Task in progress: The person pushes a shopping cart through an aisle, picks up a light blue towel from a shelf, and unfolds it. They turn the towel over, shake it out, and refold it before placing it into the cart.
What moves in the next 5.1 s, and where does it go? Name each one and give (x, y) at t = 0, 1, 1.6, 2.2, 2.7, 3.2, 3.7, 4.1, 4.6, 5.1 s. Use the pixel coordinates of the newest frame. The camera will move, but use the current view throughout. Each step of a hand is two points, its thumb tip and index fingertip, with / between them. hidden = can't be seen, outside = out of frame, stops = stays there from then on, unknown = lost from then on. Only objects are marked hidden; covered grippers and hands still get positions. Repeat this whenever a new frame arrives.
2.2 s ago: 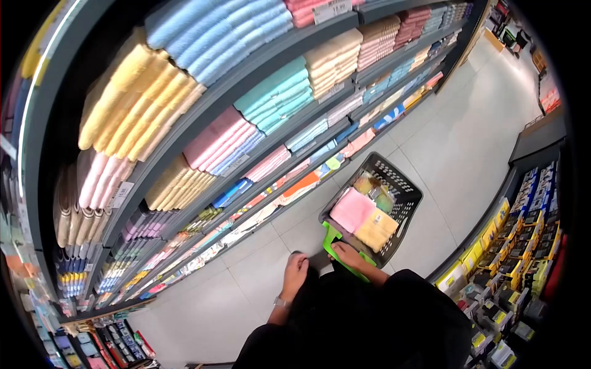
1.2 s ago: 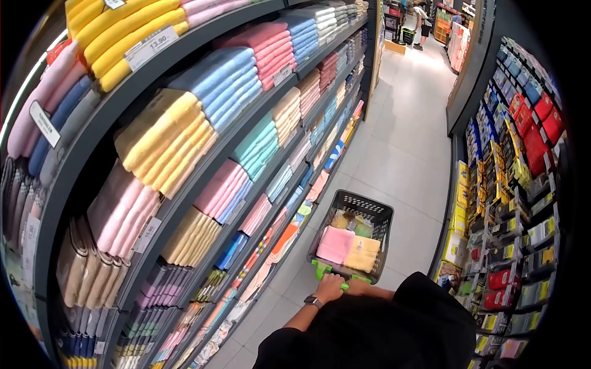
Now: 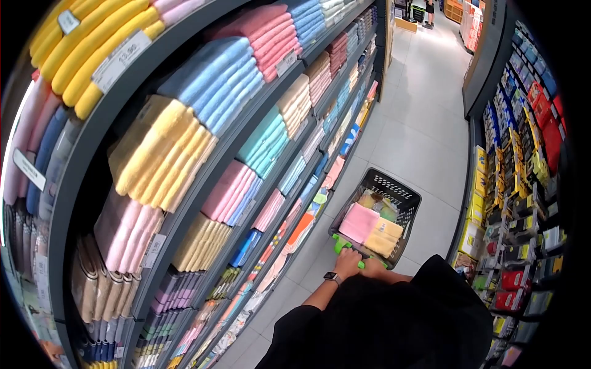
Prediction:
black shopping cart with green handle: (377, 218) (397, 179) (396, 177) (398, 171) (405, 147) (403, 137) (400, 115) (401, 105) (405, 90) (408, 85)
left hand: (357, 262)/(359, 261) (384, 231)/(382, 228) (382, 228)/(380, 227) (391, 223)/(384, 223) (407, 198)/(402, 196) (406, 185)/(401, 185) (393, 153)/(390, 152) (391, 134)/(388, 134) (400, 110)/(395, 110) (407, 107)/(404, 108)
right hand: (357, 269)/(363, 269) (384, 238)/(385, 237) (386, 233)/(387, 233) (390, 229)/(393, 229) (406, 202)/(406, 202) (406, 191)/(406, 194) (393, 159)/(396, 163) (389, 142)/(393, 147) (398, 120)/(400, 124) (409, 110)/(411, 115)

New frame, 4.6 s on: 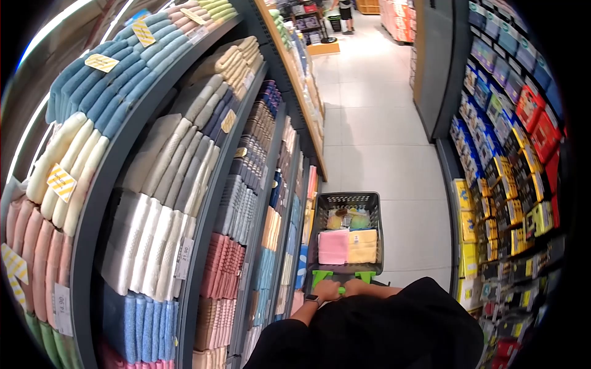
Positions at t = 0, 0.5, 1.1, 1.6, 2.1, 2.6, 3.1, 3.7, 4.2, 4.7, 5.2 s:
black shopping cart with green handle: (347, 234) (351, 217) (350, 224) (345, 251) (343, 284) (354, 290) (361, 301) (366, 301) (353, 293) (350, 278) (349, 241)
left hand: (340, 291)/(335, 289) (351, 275)/(348, 275) (353, 286)/(350, 287) (345, 311)/(343, 311) (345, 339)/(343, 338) (360, 345)/(357, 344) (376, 360)/(372, 359) (382, 358)/(376, 356) (356, 352)/(352, 349) (349, 340)/(344, 334) (359, 302)/(353, 299)
right hand: (341, 297)/(347, 293) (356, 281)/(360, 276) (358, 293)/(362, 288) (350, 316)/(356, 310) (351, 342)/(357, 336) (366, 346)/(369, 340) (381, 360)/(384, 354) (385, 356)/(387, 350) (364, 351)/(366, 347) (356, 339)/(360, 335) (365, 303)/(368, 298)

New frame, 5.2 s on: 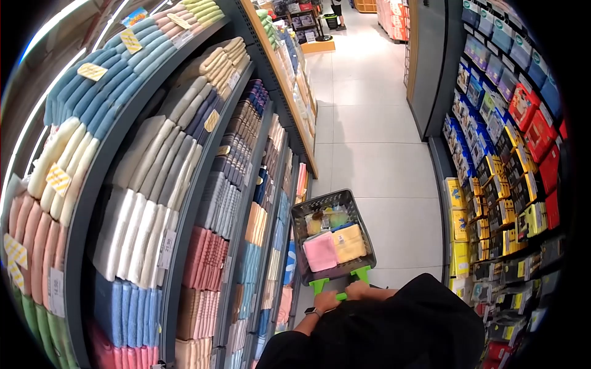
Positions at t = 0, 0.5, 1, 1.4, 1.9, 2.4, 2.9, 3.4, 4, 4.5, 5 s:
black shopping cart with green handle: (331, 237) (330, 231) (328, 243) (328, 272) (333, 298) (344, 319) (341, 342) outside outside outside (325, 367)
left hand: (341, 299)/(336, 295) (336, 295)/(333, 294) (333, 305)/(330, 303) (327, 336)/(325, 333) (331, 358)/(329, 356) outside outside outside outside outside outside
right hand: (347, 299)/(351, 294) (344, 299)/(348, 294) (344, 307)/(348, 302) (338, 337)/(343, 331) (343, 357)/(346, 352) outside outside outside outside outside outside

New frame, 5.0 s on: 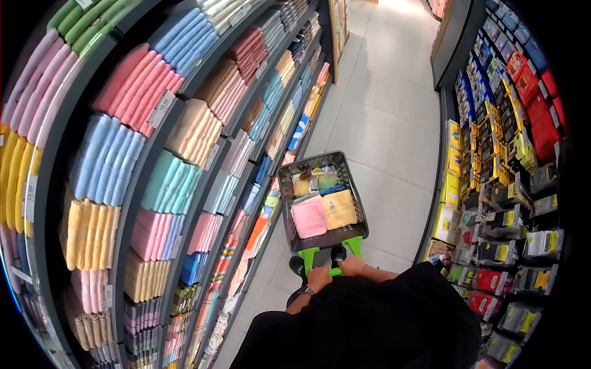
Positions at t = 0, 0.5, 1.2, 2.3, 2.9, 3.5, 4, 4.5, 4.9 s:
black shopping cart with green handle: (321, 203) (318, 191) (316, 186) (305, 204) stops
light blue towel: (151, 178) (151, 178) (151, 178) (151, 178) (157, 177) (218, 232) (219, 285) (208, 333) (214, 353)
left hand: (329, 276)/(326, 274) (313, 252)/(312, 251) (278, 226)/(277, 224) (167, 209)/(159, 199) (153, 203)/(148, 196) (219, 271)/(218, 257) (212, 321)/(194, 309) (194, 354)/(188, 341) (194, 354)/(193, 350)
right hand: (341, 272)/(344, 269) (327, 255)/(331, 249) (288, 234)/(294, 231) (278, 264)/(285, 259) (269, 248)/(270, 242) (230, 208)/(212, 216) (241, 257)/(228, 264) (219, 314)/(209, 317) (211, 350)/(213, 338)

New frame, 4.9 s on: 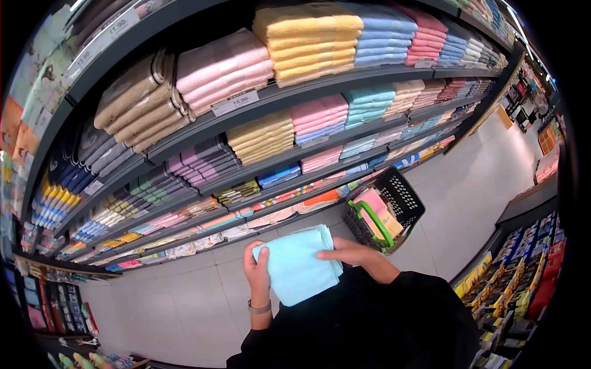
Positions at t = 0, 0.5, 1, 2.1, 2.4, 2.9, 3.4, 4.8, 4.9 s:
light blue towel: (299, 264) (345, 244) (347, 240) (355, 249) (358, 252) (352, 228) (352, 232) (357, 247) (358, 243)
left hand: (265, 250)/(262, 244) (326, 246)/(308, 226) (337, 250)/(328, 241) (337, 272)/(323, 235) (335, 267)/(334, 248) (358, 246)/(347, 225) (351, 247)/(343, 232) (338, 251)/(326, 234) (329, 249)/(314, 228)
right hand: (318, 256)/(307, 247) (363, 240)/(351, 225) (366, 228)/(356, 221) (366, 239)/(355, 232) (369, 239)/(357, 232) (362, 227)/(351, 219) (357, 236)/(355, 223) (368, 231)/(365, 229) (377, 222)/(372, 221)

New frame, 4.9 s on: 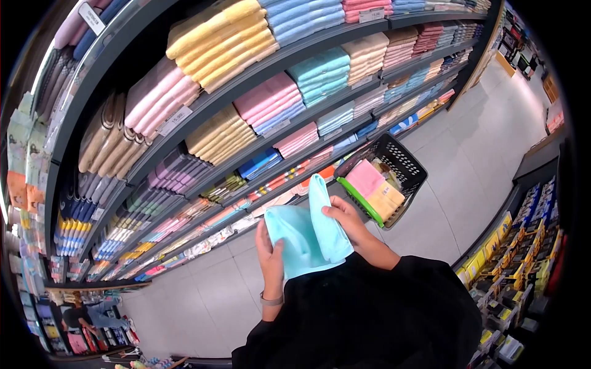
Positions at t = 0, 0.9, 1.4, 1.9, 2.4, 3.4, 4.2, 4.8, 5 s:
light blue towel: (307, 232) (301, 219) (278, 220) (283, 218) (278, 208) (288, 198) (295, 222) (295, 215) (295, 208)
left hand: (281, 240)/(264, 220) (299, 241)/(295, 229) (292, 236)/(288, 229) (287, 232)/(286, 224) (226, 234)/(228, 225) (310, 231)/(292, 210) (292, 229)/(294, 222) (223, 241)/(224, 234) (201, 246)/(203, 241)
right hand: (324, 209)/(321, 207) (306, 223)/(304, 210) (291, 238)/(287, 219) (296, 226)/(292, 216) (327, 191)/(322, 190) (300, 216)/(290, 201) (297, 216)/(293, 208) (360, 162)/(356, 162) (384, 147)/(379, 146)

